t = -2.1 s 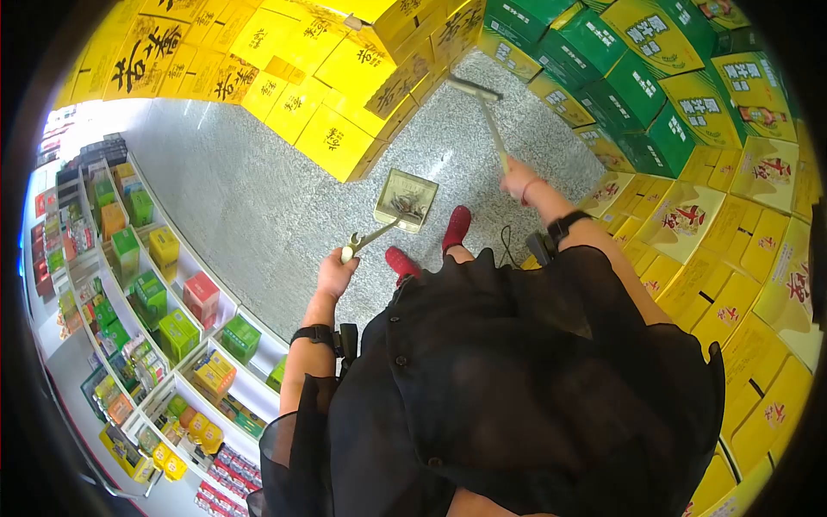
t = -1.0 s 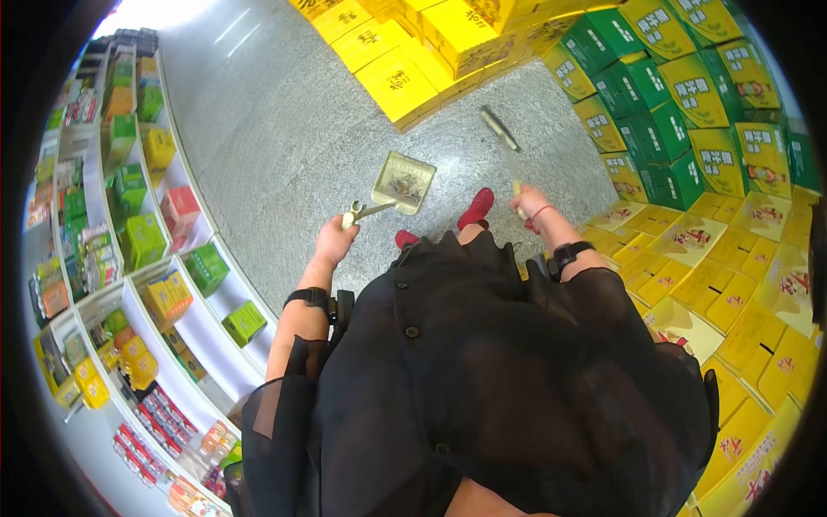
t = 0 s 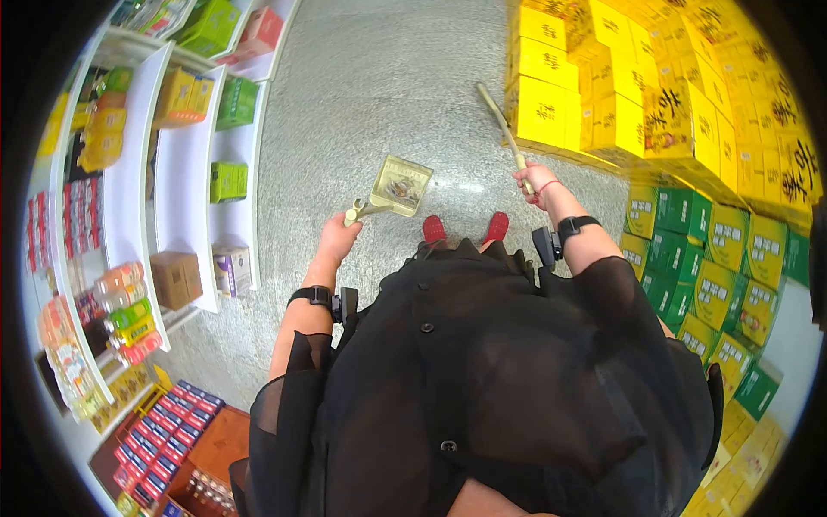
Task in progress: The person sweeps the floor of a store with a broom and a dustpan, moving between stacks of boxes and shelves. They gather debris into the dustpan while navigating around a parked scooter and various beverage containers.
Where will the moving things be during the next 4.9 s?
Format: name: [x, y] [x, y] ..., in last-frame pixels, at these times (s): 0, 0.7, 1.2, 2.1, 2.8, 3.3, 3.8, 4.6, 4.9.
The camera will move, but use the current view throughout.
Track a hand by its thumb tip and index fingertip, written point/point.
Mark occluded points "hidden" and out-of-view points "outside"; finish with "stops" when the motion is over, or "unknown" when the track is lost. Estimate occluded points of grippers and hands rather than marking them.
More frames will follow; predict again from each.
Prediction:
pale green long-handled dustpan: [399, 189] [360, 184] [346, 141] [295, 160] [263, 169] [263, 152] [264, 134] [272, 142] [269, 131]
pale green broom: [507, 133] [404, 154] [428, 33] [293, 59] [267, 124] [226, 92] [231, 85] [233, 68] [247, 71]
left hand: [358, 225]/[353, 224] [329, 224]/[323, 229] [326, 192]/[324, 201] [304, 198]/[307, 209] [279, 200]/[285, 209] [283, 174]/[290, 184] [289, 142]/[298, 152] [301, 143]/[309, 153] [298, 133]/[303, 143]
right hand: [514, 176]/[514, 167] [470, 154]/[457, 147] [451, 56]/[448, 54] [334, 28]/[330, 30] [298, 77]/[290, 89] [246, 41]/[244, 54] [252, 54]/[250, 63] [248, 33]/[246, 42] [268, 46]/[267, 50]

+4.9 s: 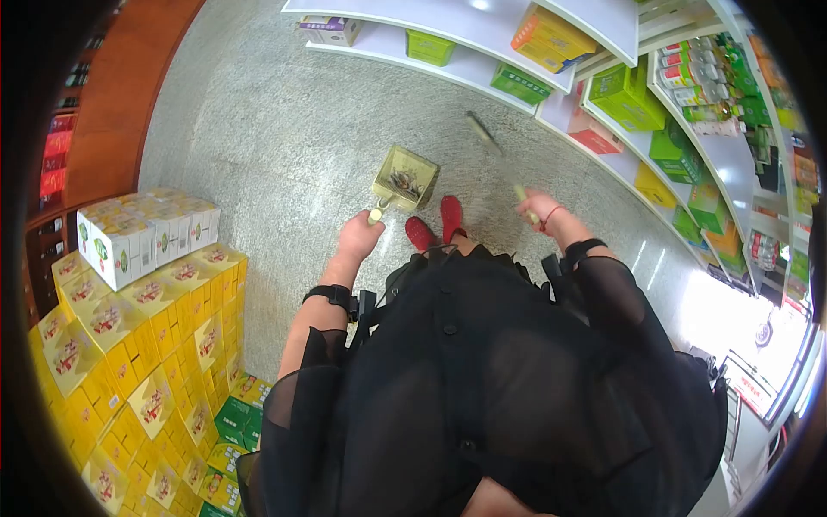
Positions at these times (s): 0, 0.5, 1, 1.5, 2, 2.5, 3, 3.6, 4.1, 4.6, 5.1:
pale green long-handled dustpan: [403, 181] [421, 189] [486, 191] [520, 203] [521, 230] [518, 271] [513, 301] [526, 311] [578, 268] [597, 259] [605, 273]
pale green broom: [505, 165] [500, 186] [606, 173] [582, 200] [614, 179] [591, 211] [568, 280] [613, 231] [630, 258] [664, 206] [646, 248]
left hand: [379, 225]/[371, 222] [404, 221]/[393, 215] [468, 219]/[454, 216] [509, 235]/[495, 233] [506, 269]/[493, 268] [508, 315]/[500, 313] [513, 342]/[499, 338] [526, 349]/[515, 346] [576, 304]/[563, 302] [588, 300]/[579, 299] [606, 313]/[594, 313]
right hand: [519, 205]/[517, 197] [556, 225]/[546, 205] [623, 195]/[622, 191] [622, 225]/[607, 209] [650, 207]/[639, 187] [616, 241]/[605, 219] [614, 286]/[597, 266] [624, 244]/[623, 238] [665, 262]/[650, 246] [683, 226]/[673, 212] [674, 251]/[662, 243]

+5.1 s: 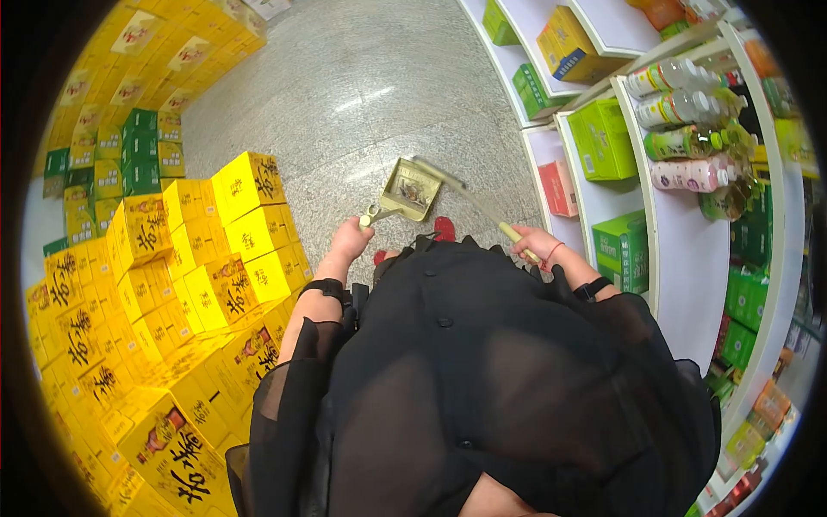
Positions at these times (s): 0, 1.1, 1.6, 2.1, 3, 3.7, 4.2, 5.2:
pale green long-handled dustpan: [410, 193] [341, 296] [333, 326] [319, 344] [327, 353] [344, 410] [354, 420] [374, 414]
pale green broom: [476, 204] [359, 271] [328, 279] [292, 248] [271, 269] [338, 382] [333, 396] [368, 402]
left hand: [370, 230]/[363, 225] [334, 347]/[332, 343] [336, 376]/[333, 372] [341, 396]/[342, 395] [349, 399]/[350, 398] [362, 439]/[361, 437] [372, 447]/[369, 443] [390, 446]/[390, 444]
right hand: [514, 250]/[506, 232] [403, 286]/[395, 269] [374, 283]/[369, 262] [323, 265]/[320, 256] [297, 263]/[290, 249] [371, 380]/[364, 373] [362, 391]/[355, 375] [398, 393]/[390, 382]

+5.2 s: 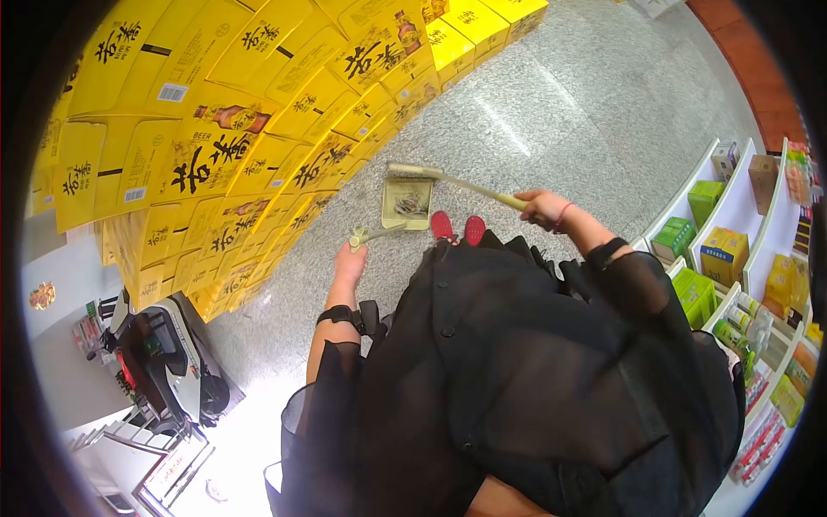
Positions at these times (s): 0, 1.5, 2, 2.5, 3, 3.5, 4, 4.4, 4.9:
pale green long-handled dustpan: [406, 206] [374, 245] [385, 248] [425, 271] [475, 325] [482, 342] [483, 347] [474, 345] [444, 337]
pale green broom: [467, 185] [487, 275] [463, 301] [489, 348] [558, 382] [508, 391] [561, 397] [518, 376] [466, 401]
left hand: [365, 248]/[361, 248] [331, 260]/[331, 252] [342, 266]/[341, 258] [382, 281]/[381, 270] [419, 321]/[418, 312] [439, 337]/[439, 329] [433, 340]/[435, 329] [425, 338]/[425, 328] [389, 324]/[391, 316]
right hand: [522, 215]/[512, 202] [492, 328]/[501, 314] [454, 343]/[458, 333] [493, 402]/[501, 381] [538, 394]/[538, 396] [508, 419]/[511, 408] [538, 417]/[543, 407] [490, 396]/[493, 392] [454, 437]/[463, 421]

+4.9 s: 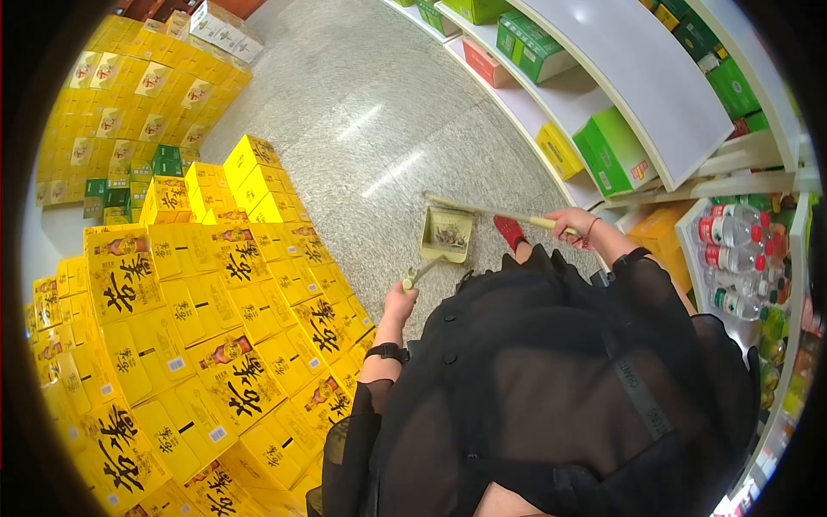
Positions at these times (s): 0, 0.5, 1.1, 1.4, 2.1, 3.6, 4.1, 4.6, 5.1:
pale green long-handled dustpan: [446, 237] [450, 257] [461, 260] [478, 263] [554, 288] [496, 384] [487, 419] [480, 445] [460, 458]
pale green broom: [498, 213] [554, 209] [517, 275] [569, 251] [604, 298] [543, 327] [510, 337] [492, 443] [449, 409]
left hand: [414, 290]/[410, 287] [417, 307]/[413, 303] [425, 303]/[421, 298] [440, 306]/[435, 302] [517, 322]/[509, 318] [496, 428]/[490, 426] [490, 457]/[484, 455] [481, 471]/[475, 468] [474, 480]/[470, 478]
right hand: [555, 234]/[543, 221] [556, 246]/[557, 242] [555, 311]/[546, 292] [603, 291]/[593, 272] [622, 327]/[612, 315] [597, 319]/[584, 305] [532, 350]/[535, 345] [527, 437]/[517, 428] [485, 408]/[478, 397]

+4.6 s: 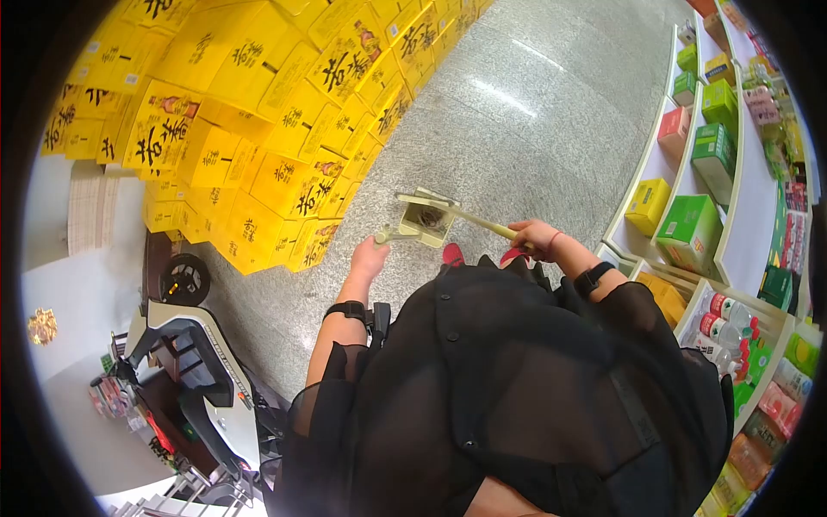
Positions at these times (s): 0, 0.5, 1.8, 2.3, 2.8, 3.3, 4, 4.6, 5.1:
pale green long-handled dustpan: [425, 221] [387, 211] [382, 198] [375, 208] [346, 247] [329, 286] [340, 288] [382, 277] [419, 292]
pale green broom: [468, 216] [497, 136] [460, 78] [415, 152] [398, 203] [376, 231] [392, 283] [458, 300] [472, 338]
left hand: [386, 247]/[379, 241] [360, 252]/[354, 249] [352, 253]/[348, 255] [346, 262]/[343, 263] [322, 290]/[319, 287] [306, 326]/[304, 323] [310, 313]/[308, 307] [342, 297]/[341, 289] [374, 308]/[374, 302]
right hand: [514, 245]/[504, 233] [533, 168]/[530, 160] [482, 104]/[479, 100] [457, 182]/[447, 170] [452, 223]/[448, 209] [392, 263]/[394, 256] [447, 329]/[448, 307] [458, 337]/[461, 330] [489, 393]/[495, 370]

